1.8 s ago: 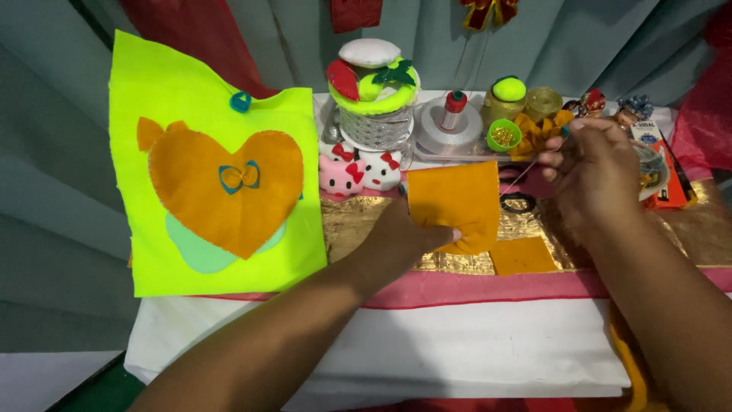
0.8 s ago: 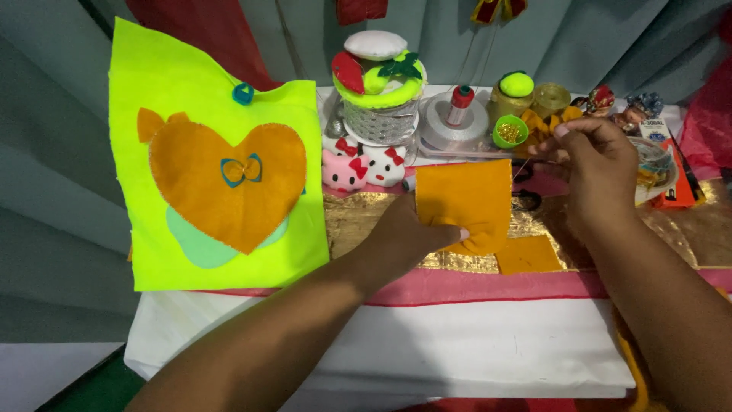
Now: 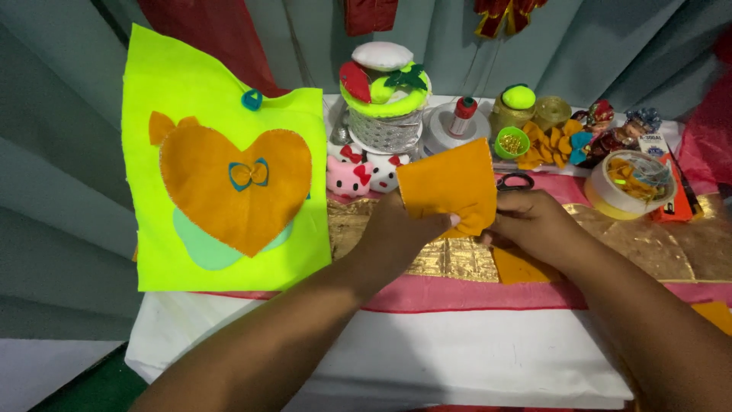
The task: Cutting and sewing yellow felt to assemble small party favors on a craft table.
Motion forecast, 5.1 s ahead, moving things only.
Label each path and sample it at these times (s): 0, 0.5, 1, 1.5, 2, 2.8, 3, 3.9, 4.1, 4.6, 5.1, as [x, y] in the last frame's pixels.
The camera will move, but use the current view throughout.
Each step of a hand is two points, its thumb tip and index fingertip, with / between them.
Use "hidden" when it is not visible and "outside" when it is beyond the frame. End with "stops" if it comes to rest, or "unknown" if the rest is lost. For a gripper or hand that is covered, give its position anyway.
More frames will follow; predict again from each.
right hand: [479, 228]/[468, 216] [476, 230]/[469, 228] [475, 227]/[464, 224] [472, 227]/[461, 224] [471, 228]/[461, 225] [474, 230]/[463, 226] [471, 231]/[461, 227] [473, 232]/[463, 226] [473, 231]/[468, 231] [470, 233]/[461, 205] [476, 222]/[484, 188]

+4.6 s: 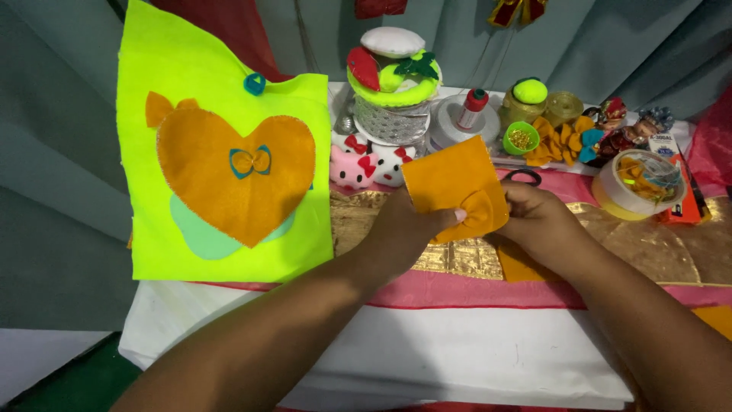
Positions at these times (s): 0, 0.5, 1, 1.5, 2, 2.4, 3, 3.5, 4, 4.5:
yellow felt pouch with bow: [457, 188] [449, 183] [449, 183] [445, 178] [445, 179] [445, 178] [440, 178] [441, 171] [448, 176] [449, 176]
sewing needle with thread: hidden hidden hidden hidden [614, 179] [667, 185] [636, 192] [473, 211] [462, 216] [461, 217]
left hand: [469, 213]/[455, 194] [463, 210]/[449, 188] [461, 215]/[446, 194] [469, 205]/[449, 183] [451, 207]/[445, 186] [449, 206]/[439, 186] [443, 203]/[437, 184] [454, 201]/[430, 182] [453, 207]/[440, 183] [456, 206]/[440, 180]
right hand: [477, 230]/[469, 202] [484, 219]/[494, 185] [467, 229]/[463, 212] [486, 227]/[484, 224] [624, 165]/[629, 167] [689, 170]/[685, 173] [649, 183]/[641, 182] [487, 212]/[474, 208] [465, 222]/[461, 226] [465, 222]/[460, 228]

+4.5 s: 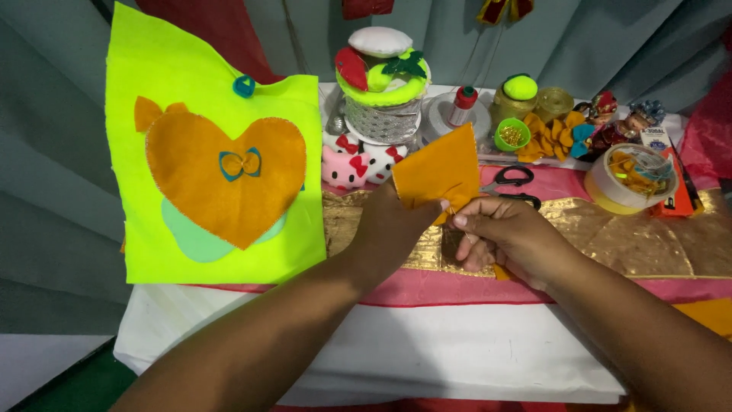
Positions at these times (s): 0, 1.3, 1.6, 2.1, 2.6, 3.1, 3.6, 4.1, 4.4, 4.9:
yellow felt pouch with bow: [439, 173] [425, 166] [431, 170] [438, 176] [439, 175] [440, 175] [438, 178] [451, 188] stops
sewing needle with thread: [453, 214] hidden hidden hidden hidden hidden hidden [553, 146] [562, 144] [507, 161]
left hand: [446, 202]/[430, 177] [449, 189]/[426, 171] [452, 197]/[430, 177] [456, 203]/[436, 180] [453, 202]/[437, 181] [457, 195]/[446, 168] [453, 192]/[444, 164] [457, 214]/[453, 186] stops
right hand: [456, 218]/[452, 224] [469, 217]/[491, 170] [455, 231]/[491, 159] [462, 237]/[505, 139] [458, 227]/[508, 134] [488, 179]/[475, 160] [472, 193]/[469, 191] [587, 146]/[601, 144] [600, 132]/[604, 125] [518, 157]/[511, 158]

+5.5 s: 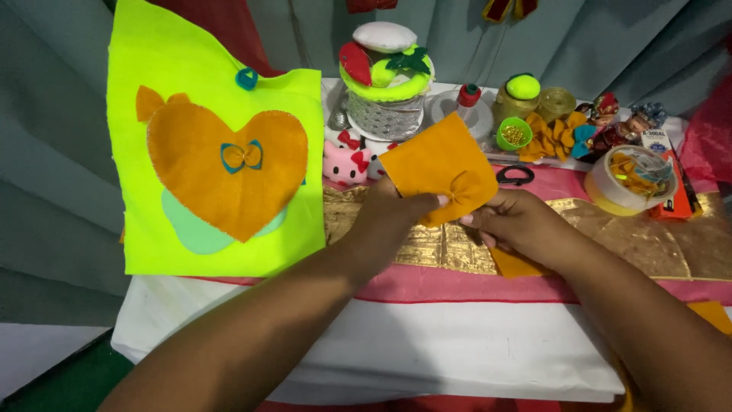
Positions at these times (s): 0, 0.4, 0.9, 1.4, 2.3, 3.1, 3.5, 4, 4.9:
yellow felt pouch with bow: [439, 169] [446, 167] [449, 167] [452, 168] [458, 173] [459, 173] [459, 172] [463, 176] [459, 181]
right hand: [469, 219]/[455, 218] [469, 216]/[457, 216] [467, 216]/[456, 210] [466, 215]/[456, 215] [472, 209]/[462, 203] [474, 209]/[463, 204] [479, 207]/[465, 202] [480, 211]/[467, 208] [518, 176]/[514, 164]

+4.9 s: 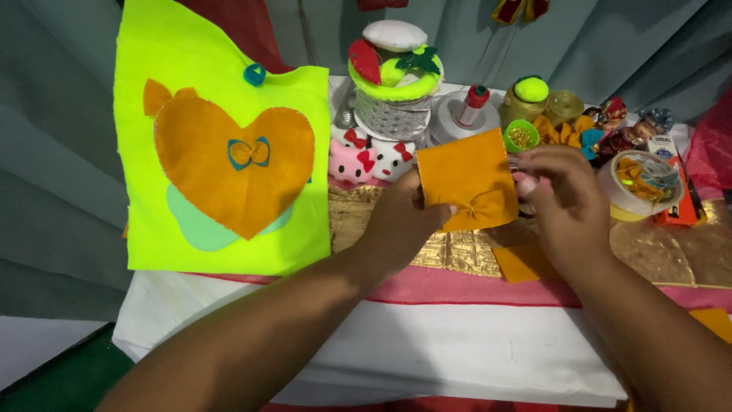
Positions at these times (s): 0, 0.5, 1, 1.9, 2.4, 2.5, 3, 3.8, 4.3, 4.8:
yellow felt pouch with bow: [467, 181] [469, 180] [467, 180] [467, 171] [470, 170] [470, 170] [472, 172] [483, 183] [473, 171] [475, 178]
sewing needle with thread: hidden hidden [603, 223] [460, 220] [461, 221] [461, 221] [461, 222] [463, 230] hidden hidden
left hand: [453, 207]/[453, 183] [452, 210]/[455, 185] [450, 207]/[449, 196] [449, 203]/[443, 178] [449, 204]/[446, 179] [450, 206]/[447, 182] [451, 208]/[447, 186] [468, 221]/[466, 182] [462, 197]/[456, 168] [467, 206]/[461, 175]
right hand: [526, 177]/[523, 165] [493, 221]/[483, 217] [609, 209]/[600, 213] [475, 221]/[464, 221] [471, 225]/[464, 227] [471, 224]/[465, 226] [472, 223]/[466, 226] [475, 216]/[474, 210] [487, 198]/[489, 179] [494, 188]/[493, 184]

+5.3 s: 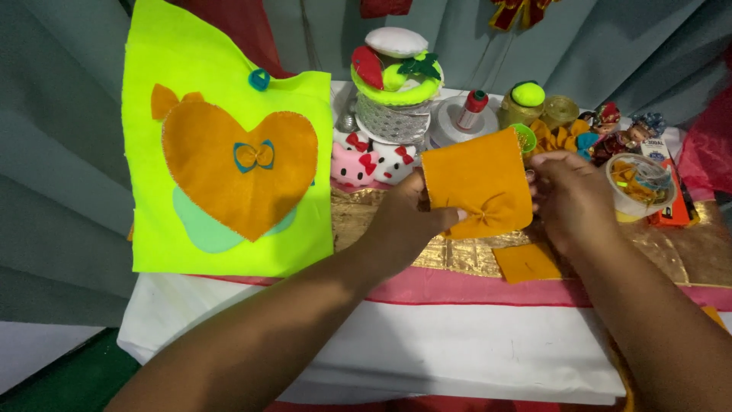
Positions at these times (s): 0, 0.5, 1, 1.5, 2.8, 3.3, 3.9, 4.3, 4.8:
yellow felt pouch with bow: [478, 184] [486, 195] [487, 195] [466, 175] [471, 180] [472, 182] [468, 180] [460, 174] [463, 176]
left hand: [464, 213]/[458, 181] [468, 222]/[468, 196] [470, 224]/[465, 199] [457, 201]/[450, 182] [457, 208]/[452, 187] [453, 210]/[448, 189] [454, 218]/[450, 194] [448, 210]/[445, 190] [450, 214]/[453, 192]
right hand: [540, 158]/[532, 157] [582, 153]/[579, 148] [580, 139]/[579, 134] [471, 226]/[465, 223] [472, 231]/[464, 215] [473, 229]/[465, 207] [468, 228]/[465, 212] [499, 211]/[511, 153] [488, 221]/[484, 216]

